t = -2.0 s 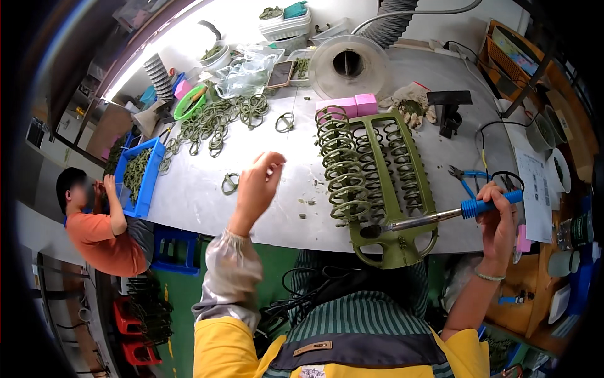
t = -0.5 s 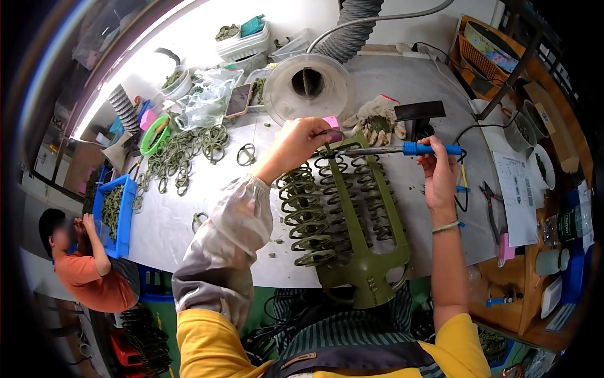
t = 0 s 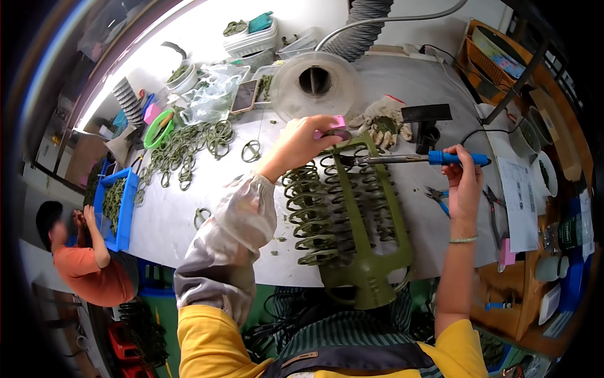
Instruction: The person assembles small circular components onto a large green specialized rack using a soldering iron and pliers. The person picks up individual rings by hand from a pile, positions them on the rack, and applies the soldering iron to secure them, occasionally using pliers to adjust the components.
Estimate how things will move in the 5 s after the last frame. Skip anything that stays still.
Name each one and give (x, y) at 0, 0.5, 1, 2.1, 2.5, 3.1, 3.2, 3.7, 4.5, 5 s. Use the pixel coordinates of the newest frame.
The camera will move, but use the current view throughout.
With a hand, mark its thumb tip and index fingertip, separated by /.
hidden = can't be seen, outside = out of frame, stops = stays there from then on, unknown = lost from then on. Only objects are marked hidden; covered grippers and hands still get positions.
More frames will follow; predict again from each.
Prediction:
blue-handled soldering iron: (420, 158) (423, 168) (425, 171) (422, 166) (411, 161) (423, 164) (425, 166) (427, 176) (423, 174) (414, 170)
green ring with crossbar: (202, 218) (205, 214) (222, 217) (337, 139) (342, 145) stops
green ring with crossbar: (251, 151) (251, 151) (251, 151) (251, 151) (251, 151) (251, 151) (251, 151) (252, 154) (342, 153) (345, 153)
left hand: (337, 136)/(335, 120) (211, 217)/(204, 213) (218, 210)/(219, 207) (333, 149)/(333, 140) (341, 151)/(338, 141) (337, 150)/(335, 142) (337, 148)/(335, 140) (265, 140)/(248, 146) (340, 160)/(337, 149) (341, 158)/(338, 150)
right hand: (462, 149)/(452, 151) (472, 157)/(461, 161) (474, 162)/(463, 164) (465, 157)/(455, 159) (453, 154)/(442, 155) (465, 155)/(455, 157) (469, 157)/(459, 159) (477, 166)/(466, 169) (466, 164)/(457, 165) (455, 161)/(444, 162)

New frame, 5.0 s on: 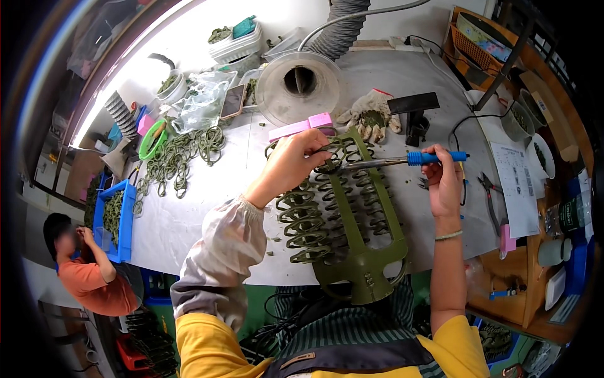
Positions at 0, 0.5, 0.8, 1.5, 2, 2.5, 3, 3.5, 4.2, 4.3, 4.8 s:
blue-handled soldering iron: (400, 161) (416, 164) (423, 172) (425, 182) (425, 183) (422, 180) (407, 169) (413, 171) (421, 173) (421, 176) (422, 183)
small bunch of green rings: (210, 144) (210, 144) (210, 144) (230, 183) (231, 190) stops
green ring with crossbar: hidden hidden hidden hidden (234, 202) (266, 180) (330, 162) (332, 160) (330, 162) (332, 162) (330, 168)
left hand: (326, 155)/(323, 148) (323, 157)/(320, 149) (275, 128)/(275, 122) (211, 201)/(231, 183) (243, 203)/(235, 201) (262, 181)/(262, 169) (331, 166)/(327, 156) (330, 166)/(328, 156) (330, 168)/(328, 158) (327, 165)/(324, 153) (221, 220)/(210, 217)
right hand: (442, 148)/(431, 151) (462, 150)/(451, 152) (472, 157)/(463, 159) (477, 161)/(470, 165) (478, 164)/(471, 167) (471, 163)/(462, 167) (452, 157)/(443, 159) unknown

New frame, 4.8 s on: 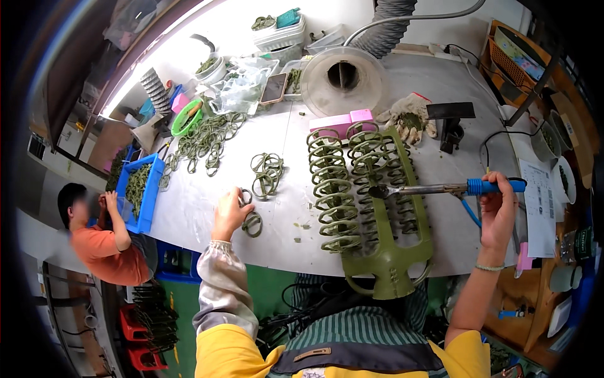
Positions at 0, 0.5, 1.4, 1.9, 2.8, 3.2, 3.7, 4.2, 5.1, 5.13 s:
blue-handled soldering iron: (455, 188) (458, 190) (450, 185) (446, 182) (458, 199) (463, 198) (451, 192) (455, 195) (461, 211) (461, 211)
green ring with crossbar: (243, 198) (230, 172) (374, 167) (377, 168) (373, 173) (373, 173) hidden hidden hidden hidden
green ring with crossbar: (252, 224) (252, 224) hidden hidden (255, 215) (340, 177) (381, 182) (378, 181) stops
left hand: (250, 202)/(239, 198) (230, 184)/(229, 179) (372, 173)/(367, 159) (374, 175)/(369, 161) (255, 208)/(252, 202) (327, 182)/(327, 168) (381, 188)/(377, 173) (378, 188)/(373, 174) (248, 182)/(248, 185) (247, 179)/(247, 182)
right hand: (504, 175)/(494, 179) (507, 177)/(497, 181) (493, 176)/(484, 176) (488, 174)/(479, 175) (508, 187)/(499, 189) (508, 187)/(500, 188) (494, 183)/(484, 184) (498, 185)/(489, 185) (510, 196)/(502, 199) (510, 196)/(502, 199)

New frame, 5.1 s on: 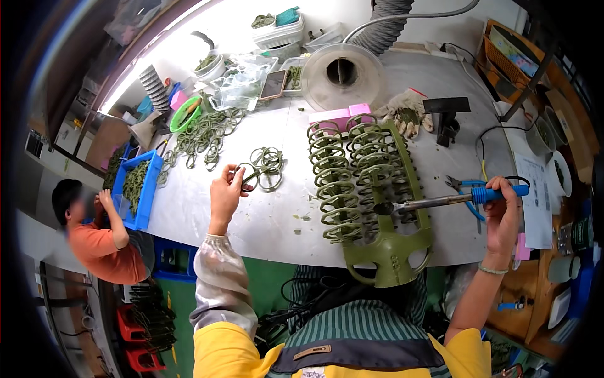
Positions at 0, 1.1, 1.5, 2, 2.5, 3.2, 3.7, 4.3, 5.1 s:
blue-handled soldering iron: (458, 198) (447, 190) (456, 193) (462, 204) (463, 205) (453, 199) (452, 198) (464, 215) (465, 217)
green ring with crossbar: (245, 177) (381, 183) (381, 183) (377, 183) (377, 183) hidden hidden hidden hidden
green ring with crossbar: (270, 180) (270, 180) (270, 180) (270, 180) (276, 160) (386, 194) (386, 194) (381, 198) (381, 198)
green ring with crossbar: hidden hidden hidden hidden hidden hidden hidden (271, 161) (266, 173)
left hand: (246, 173)/(246, 175) (381, 187)/(380, 175) (380, 187)/(379, 174) (274, 162)/(268, 160) (264, 163)/(269, 158) (384, 201)/(383, 186) (384, 200)/(381, 188) (271, 156)/(270, 152) (266, 181)/(263, 179)
right hand: (506, 182)/(498, 186) (488, 178)/(478, 180) (499, 181)/(489, 182) (508, 189)/(501, 193) (510, 190)/(502, 193) (495, 186)/(486, 189) (494, 186)/(484, 188) (511, 197)/(504, 203) (514, 198)/(507, 204)

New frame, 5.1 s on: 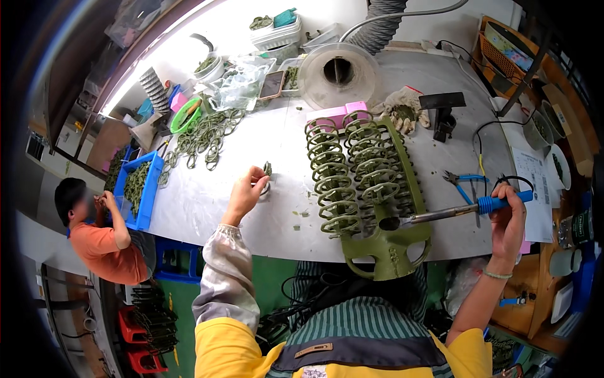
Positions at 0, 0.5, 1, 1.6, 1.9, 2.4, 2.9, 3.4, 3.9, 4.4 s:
blue-handled soldering iron: (463, 210) (466, 208) (459, 202) (450, 200) (462, 203) (467, 214) (470, 212) (461, 208) (452, 207) (468, 207)
green ring with crossbar: (266, 171) (280, 165) (384, 203) (385, 200) (385, 200) (384, 202) (384, 202) hidden hidden hidden
green ring with crossbar: hidden (279, 193) (279, 193) (279, 193) (279, 193) (279, 193) (283, 169) (388, 214) stops
left hand: (266, 178)/(263, 176) (271, 174)/(271, 167) (381, 208)/(381, 194) (383, 203)/(380, 194) (380, 203)/(380, 192) (268, 179)/(271, 173) (266, 169)/(273, 164) (385, 222)/(387, 205) stops
right hand: (511, 190)/(504, 196) (513, 190)/(506, 195) (502, 188)/(494, 190) (491, 185)/(482, 188) (504, 188)/(497, 190) (514, 195)/(507, 200) (516, 195)/(509, 200) (503, 190)/(495, 193) (494, 188)/(486, 191) (511, 188)/(502, 192)

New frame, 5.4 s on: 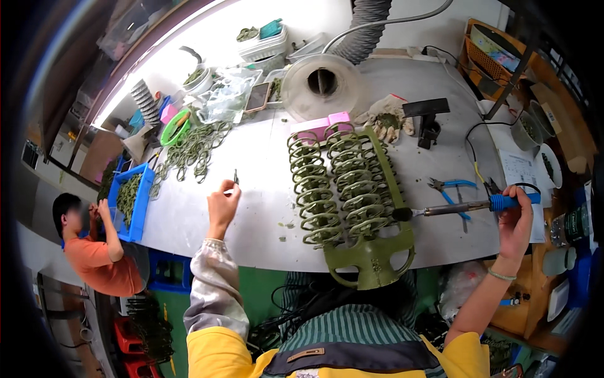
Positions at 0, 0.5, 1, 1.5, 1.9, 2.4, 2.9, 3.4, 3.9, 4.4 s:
blue-handled soldering iron: (475, 206) (454, 151) (434, 140) (447, 144) (456, 157) (477, 176) (480, 174) (484, 175) (467, 165) (465, 165)
green ring with crossbar: (235, 179) (371, 113) (378, 118) (378, 119) (375, 127) stops
large bunch of green rings: (213, 135) (213, 135) (213, 135) (213, 135) (213, 135) (207, 137) (212, 162) (203, 159) stops
green ring with crossbar: hidden hidden hidden hidden hidden hidden (231, 128) (240, 142) (274, 173) (265, 155)
left hand: (236, 187)/(235, 187) (370, 123)/(368, 114) (375, 126)/(372, 119) (375, 127)/(372, 119) (232, 127)/(227, 120) (225, 139)/(214, 133) (236, 163)/(236, 158) (241, 145)/(235, 138) (254, 174)/(252, 170) (264, 155)/(255, 151)
right hand: (522, 190)/(515, 195) (492, 145)/(484, 147) (469, 134)/(460, 137) (483, 138)/(475, 139) (500, 152)/(492, 152) (522, 173)/(517, 168) (523, 172)/(518, 167) (528, 174)/(523, 168) (512, 161)/(506, 159) (512, 161)/(505, 161)

